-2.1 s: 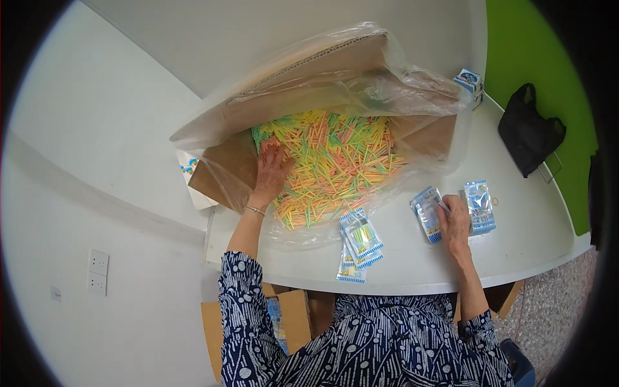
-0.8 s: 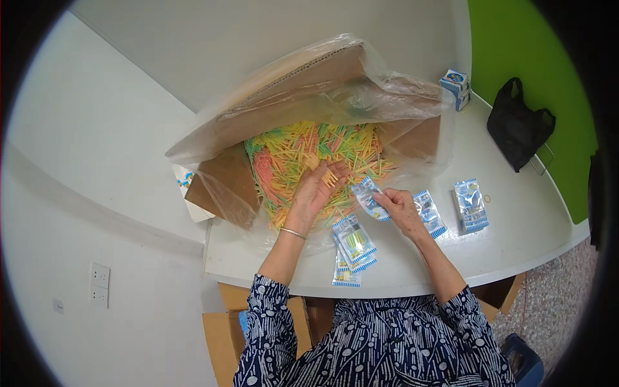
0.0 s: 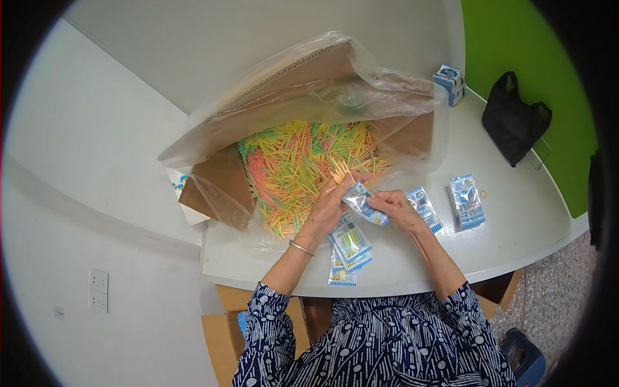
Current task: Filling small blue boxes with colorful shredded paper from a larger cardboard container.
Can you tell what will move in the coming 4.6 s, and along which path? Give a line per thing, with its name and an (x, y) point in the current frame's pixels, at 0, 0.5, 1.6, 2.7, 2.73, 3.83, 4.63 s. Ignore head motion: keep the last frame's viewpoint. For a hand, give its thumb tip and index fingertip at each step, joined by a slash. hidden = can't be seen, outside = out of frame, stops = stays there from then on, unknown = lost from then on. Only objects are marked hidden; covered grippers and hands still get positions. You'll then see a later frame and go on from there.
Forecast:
blue and clear plastic packet: (365, 203) (338, 186) (344, 232) stops
blue and clear plastic packet: (424, 209) (424, 209) (424, 209) (413, 211) (410, 208) (363, 200) (366, 207)
bunch of colorful sticks: (341, 173) (340, 191) (346, 237) stops
bunch of colorful sticks: hidden hidden hidden hidden hidden (322, 162) (332, 172)
left hand: (349, 174)/(361, 177) (314, 155)/(313, 144) (351, 223)/(351, 212) (299, 177)/(301, 167) (299, 177)/(302, 166) (317, 148)/(325, 148) (333, 160)/(341, 165)
right hand: (369, 201)/(365, 207) (345, 181)/(340, 183) (405, 209)/(415, 194) (423, 200)/(427, 199) (420, 200)/(424, 200) (370, 190)/(368, 198) (371, 196)/(368, 204)

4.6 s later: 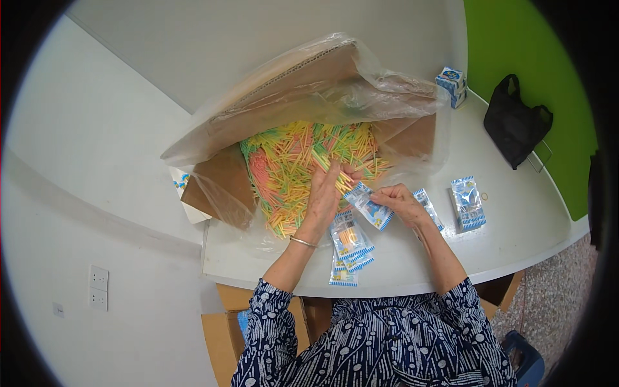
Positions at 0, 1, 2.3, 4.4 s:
blue and clear plastic packet: (368, 206) (364, 209) (368, 217) (345, 184)
bunch of colorful sticks: (335, 172) (332, 180) (330, 183) (346, 189)
left hand: (336, 160)/(343, 165) (335, 173)/(349, 175) (334, 172)/(346, 174) (306, 139)/(306, 130)
right hand: (373, 197)/(370, 204) (370, 201)/(365, 206) (370, 209)/(364, 211) (348, 182)/(345, 182)

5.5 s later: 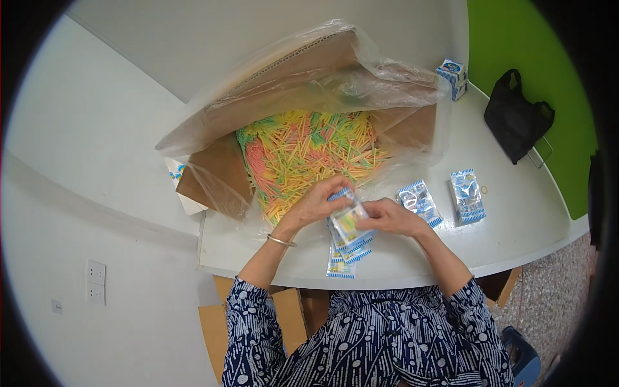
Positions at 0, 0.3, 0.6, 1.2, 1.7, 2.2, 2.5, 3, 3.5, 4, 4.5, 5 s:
blue and clear plastic packet: (348, 217) (343, 229) stops
blue and clear plastic packet: (421, 204) (416, 205) (417, 204) (417, 204) (402, 191) (382, 170) (382, 171) (373, 176) (375, 192) (375, 193) (361, 178) (379, 167)
bunch of colorful sticks: (347, 223) (339, 233) stops
bunch of colorful sticks: hidden hidden hidden hidden (341, 134) (325, 152) (332, 158) (323, 145) (344, 150) (348, 158) (359, 174) (378, 173)
left hand: (349, 203)/(350, 193) (334, 185)/(332, 174) (353, 170)/(348, 153) (360, 160)/(360, 149) (346, 144)/(343, 146) (334, 150)/(339, 154) (333, 149)/(338, 149) (328, 139)/(336, 142) (352, 150)/(366, 159) (361, 162)/(373, 163) (358, 178)/(350, 157) (352, 171)/(351, 159)
right hand: (357, 228)/(357, 220) (423, 201)/(432, 196) (423, 202)/(430, 196) (424, 201)/(431, 193) (407, 185)/(408, 188) (384, 163)/(381, 162) (384, 165)/(381, 165) (377, 173)/(374, 179) (377, 188)/(373, 193) (377, 186)/(371, 190) (368, 175)/(362, 176) (382, 173)/(376, 173)

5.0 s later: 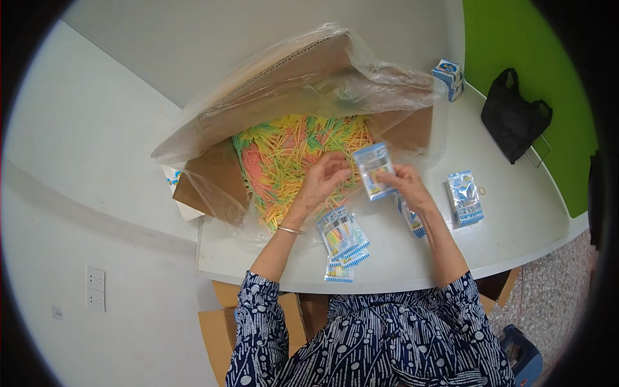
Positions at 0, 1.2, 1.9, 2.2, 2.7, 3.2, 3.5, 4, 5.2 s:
blue and clear plastic packet: (375, 171) (367, 190) (366, 198) (365, 198) (367, 197) (363, 205) (361, 203) (364, 203) (368, 204)
bunch of colorful sticks: (375, 177) (367, 196) (363, 204) (364, 204) (367, 204) (364, 209) (361, 208) (365, 209) (369, 211)
thin yellow-green stick: hidden (334, 145) (353, 166) (355, 171) (364, 194) hidden hidden hidden hidden
left hand: (348, 175)/(347, 163) (333, 138)/(336, 145) (356, 171)/(360, 174) (357, 179)/(358, 175) (361, 186)/(355, 178) (367, 193)/(363, 173) (366, 196)/(360, 174) (363, 197)/(359, 176) (343, 158)/(339, 152)
right hand: (379, 176)/(372, 177) (372, 193)/(368, 191) (369, 199)/(363, 200) (369, 199)/(363, 200) (368, 200)/(363, 197) (364, 211)/(363, 214) (361, 216)/(359, 215) (366, 211)/(363, 211) (373, 214)/(370, 214)

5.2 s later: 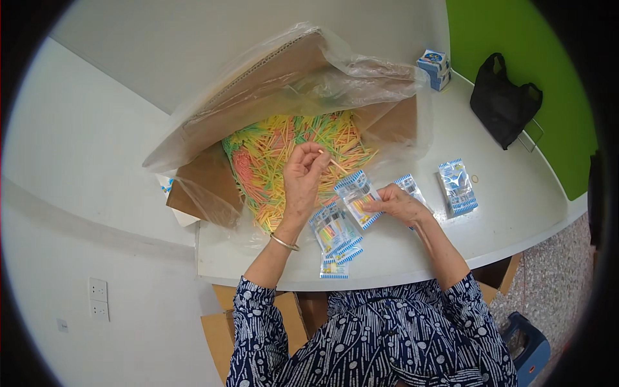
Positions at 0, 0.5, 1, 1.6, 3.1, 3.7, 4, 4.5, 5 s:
blue and clear plastic packet: (360, 199) (361, 202) (352, 207) (335, 232) stops
blue and clear plastic packet: (412, 197) (412, 197) (412, 197) (406, 200) (389, 183) (394, 177) (399, 171) (350, 137) (318, 140)
bunch of colorful sticks: (361, 206) (362, 208) (354, 212) (331, 235) stops
bunch of colorful sticks: hidden hidden hidden hidden hidden hidden (347, 140) (325, 154) (331, 171)
thin orange stick: (334, 162) (346, 182) hidden hidden hidden hidden hidden hidden hidden
left hand: (329, 155)/(326, 149) (340, 173)/(342, 174) (351, 197)/(350, 188) (340, 205)/(333, 185) (347, 156)/(348, 139) (348, 154)/(348, 140) (340, 150)/(337, 143) (328, 149)/(337, 147) (330, 158)/(336, 159)
right hand: (364, 209)/(361, 209) (364, 212)/(360, 211) (367, 217)/(372, 212) (418, 191)/(422, 187) (400, 181)/(401, 189) (402, 175)/(401, 184) (403, 170)/(400, 181) (353, 138)/(346, 138) (327, 137)/(327, 145)

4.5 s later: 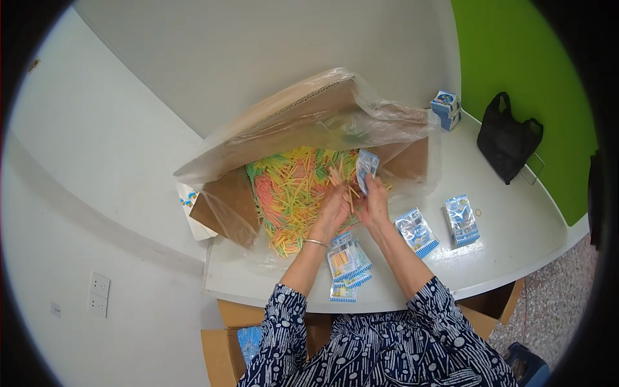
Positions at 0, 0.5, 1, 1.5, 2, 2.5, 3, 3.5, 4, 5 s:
blue and clear plastic packet: (367, 171) (338, 172) (372, 205) (372, 208) (370, 218) (374, 221) (369, 218) (373, 216) (383, 220) (382, 229)
bunch of colorful sticks: (341, 186) (346, 202) (334, 177) (324, 169) (336, 185) (347, 188) (367, 216) (374, 220) (383, 225) (383, 234)
left hand: (345, 182)/(353, 180) (346, 190)/(352, 191) (341, 183)/(345, 186) (331, 174)/(329, 176) (339, 171)/(351, 174) (359, 187)/(374, 190) (366, 209)/(363, 193) (375, 207)/(372, 193) (375, 206)/(375, 196) (346, 181)/(348, 182)
right hand: (368, 173)/(362, 172) (345, 170)/(345, 178) (379, 202)/(378, 207) (378, 208)/(377, 214) (376, 217)/(374, 223) (379, 220)/(374, 222) (377, 216)/(371, 216) (373, 224)/(371, 223) (380, 223)/(381, 228) (379, 233)/(379, 241)

